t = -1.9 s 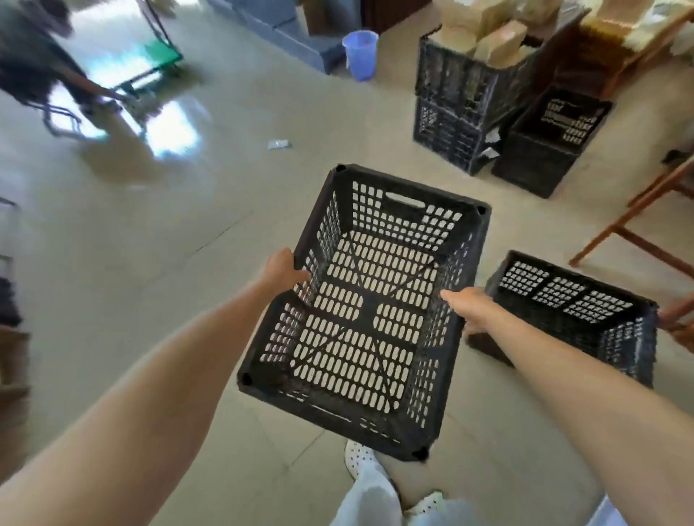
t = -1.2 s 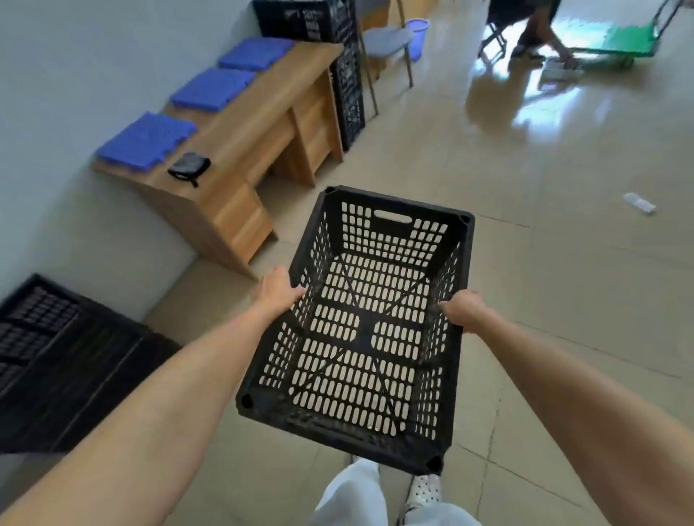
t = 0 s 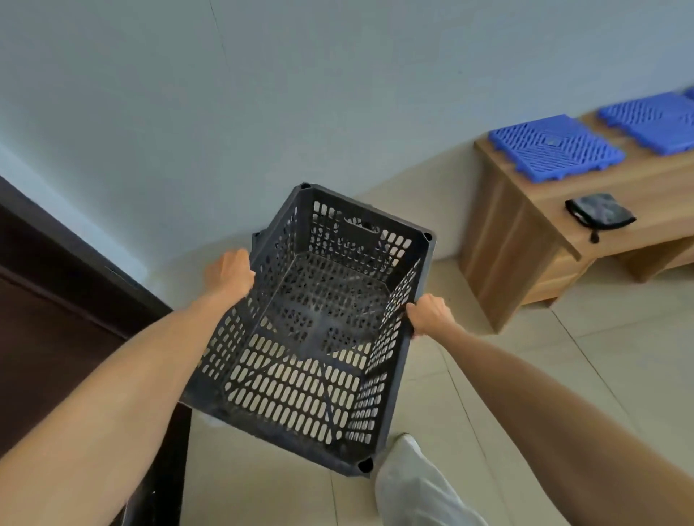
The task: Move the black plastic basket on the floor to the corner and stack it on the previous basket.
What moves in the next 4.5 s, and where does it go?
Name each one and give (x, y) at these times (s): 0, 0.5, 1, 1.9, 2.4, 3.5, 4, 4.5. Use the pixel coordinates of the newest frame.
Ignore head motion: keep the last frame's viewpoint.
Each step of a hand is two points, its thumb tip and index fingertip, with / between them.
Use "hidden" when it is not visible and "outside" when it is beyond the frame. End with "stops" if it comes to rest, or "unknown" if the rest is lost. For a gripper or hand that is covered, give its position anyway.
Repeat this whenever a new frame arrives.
black plastic basket: (312, 328) (318, 249) (311, 223) (303, 220) (295, 208) (315, 206) (315, 207) (307, 213)
left hand: (249, 271)/(242, 272) (267, 189)/(259, 184) (286, 160)/(282, 157) (286, 161)/(292, 155) (290, 192)/(304, 180) (270, 232)/(275, 214) (257, 243)/(257, 233) (241, 242)/(243, 236)
right hand: (414, 311)/(417, 323) (397, 231)/(398, 249) (366, 225)/(360, 243) (331, 215)/(327, 234) (314, 203)/(325, 204) (329, 219)/(319, 205) (319, 219)/(328, 217) (306, 228)/(316, 226)

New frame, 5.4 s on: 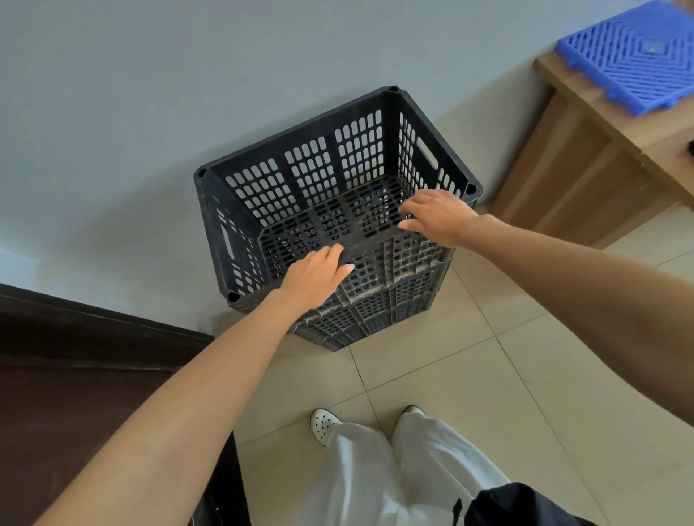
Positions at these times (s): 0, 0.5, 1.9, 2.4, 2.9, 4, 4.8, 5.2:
left hand: (350, 263)/(339, 246) (445, 212)/(435, 200) (414, 86)/(420, 76) (341, 138)/(333, 107) (329, 136)/(323, 102) (234, 206)/(197, 169) (242, 262)/(203, 249) (234, 268)/(220, 257)
right hand: (399, 224)/(405, 210) (444, 181)/(441, 145) (427, 148)/(432, 110) (372, 117)/(351, 91) (370, 121)/(342, 91) (243, 186)/(206, 156) (247, 240)/(194, 229) (258, 250)/(203, 235)

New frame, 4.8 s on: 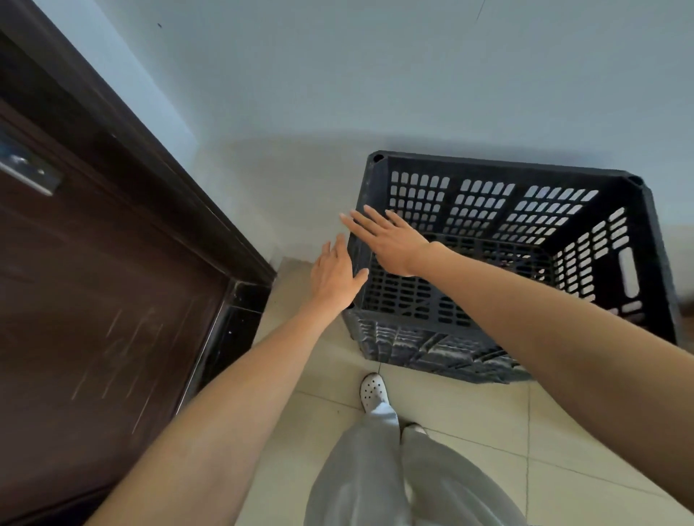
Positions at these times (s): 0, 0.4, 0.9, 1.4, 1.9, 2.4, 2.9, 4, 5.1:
left hand: (367, 267)/(340, 232) (356, 266)/(349, 248) (359, 267)/(349, 242) (443, 314)/(461, 309) outside outside unknown
right hand: (383, 249)/(347, 213) (385, 262)/(348, 220) (382, 265)/(346, 221) (490, 349)/(483, 328) outside unknown

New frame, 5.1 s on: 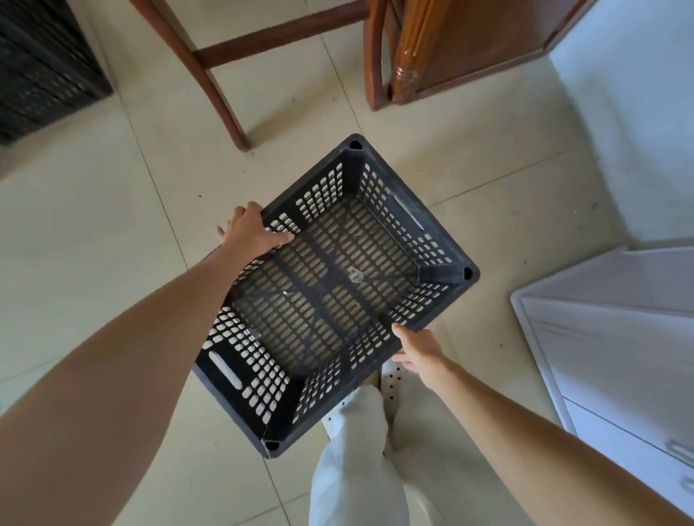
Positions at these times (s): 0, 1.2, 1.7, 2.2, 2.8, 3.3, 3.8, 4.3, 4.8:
black plastic basket: (329, 293) outside hidden hidden hidden hidden hidden hidden hidden

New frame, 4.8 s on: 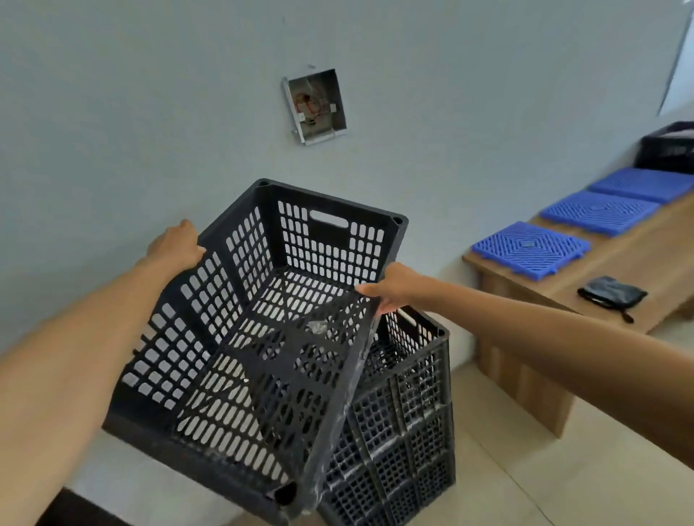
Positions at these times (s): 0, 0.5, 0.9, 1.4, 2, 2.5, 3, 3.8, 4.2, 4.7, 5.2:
black plastic basket: (271, 347) (291, 336) (310, 327) (322, 315) (325, 311) (321, 304) (321, 305) (336, 305) (327, 309) stops
left hand: (201, 248)/(185, 237) (247, 237)/(247, 231) (281, 237)/(281, 229) (290, 227)/(294, 221) (291, 226)/(293, 220) (300, 259)/(307, 253) (234, 324)/(254, 330) (219, 310)/(239, 307) (225, 270)/(215, 249) (230, 265)/(223, 247) (225, 265)/(221, 247)
right hand: (354, 287)/(376, 298) (361, 295)/(368, 306) (326, 304)/(350, 272) (302, 306)/(323, 299) (323, 295)/(340, 285) (318, 299)/(341, 286) (236, 343)/(254, 328) (234, 341)/(247, 322) (236, 274)/(225, 247) (250, 274)/(233, 242) (252, 277)/(232, 243)

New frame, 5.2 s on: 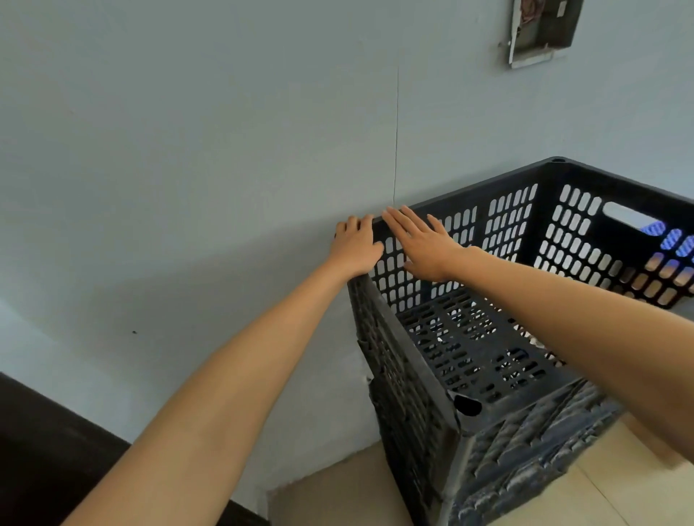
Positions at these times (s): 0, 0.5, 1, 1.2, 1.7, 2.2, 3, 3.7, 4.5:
left hand: (377, 240)/(366, 212) (376, 244)/(371, 223) (380, 246)/(370, 213) (381, 251)/(370, 213) (478, 212)/(471, 169) (500, 217)/(494, 169) (645, 171)/(621, 166) outside/(669, 210) (685, 313)/(622, 275)
right hand: (409, 259)/(387, 209) (411, 255)/(388, 209) (405, 265)/(389, 209) (407, 261)/(390, 209) (508, 211)/(501, 167) (521, 209)/(510, 161) (644, 210)/(649, 184) (678, 236)/(667, 209) (676, 290)/(627, 274)

